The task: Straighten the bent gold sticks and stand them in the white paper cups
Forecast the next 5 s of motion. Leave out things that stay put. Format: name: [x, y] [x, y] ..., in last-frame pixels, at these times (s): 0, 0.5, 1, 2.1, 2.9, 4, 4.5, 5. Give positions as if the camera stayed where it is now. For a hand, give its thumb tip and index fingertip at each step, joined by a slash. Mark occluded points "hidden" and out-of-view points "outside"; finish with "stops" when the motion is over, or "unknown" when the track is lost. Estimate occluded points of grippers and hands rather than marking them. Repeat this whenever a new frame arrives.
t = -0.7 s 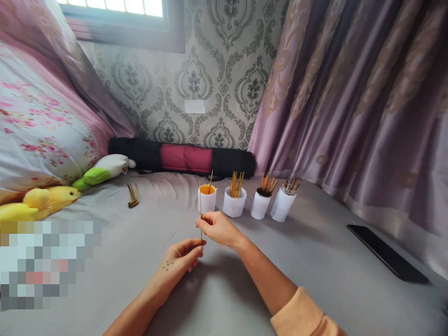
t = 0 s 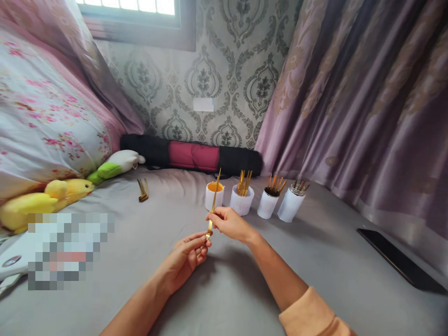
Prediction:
thin gold stick: [212, 215] [215, 210] [221, 212] [218, 210] [227, 181] [225, 174] [220, 180] [220, 180]
left hand: [208, 239]/[211, 233] [207, 240]/[209, 231] [208, 243]/[210, 234] [206, 238]/[207, 235] [196, 229]/[200, 227] [196, 227]/[200, 223] stops
right hand: [209, 215]/[206, 222] [211, 211]/[210, 217] [227, 194]/[223, 199] [228, 179]/[230, 184] [243, 156]/[241, 161] [230, 160]/[227, 163] [224, 166]/[222, 169] [222, 168]/[221, 172]

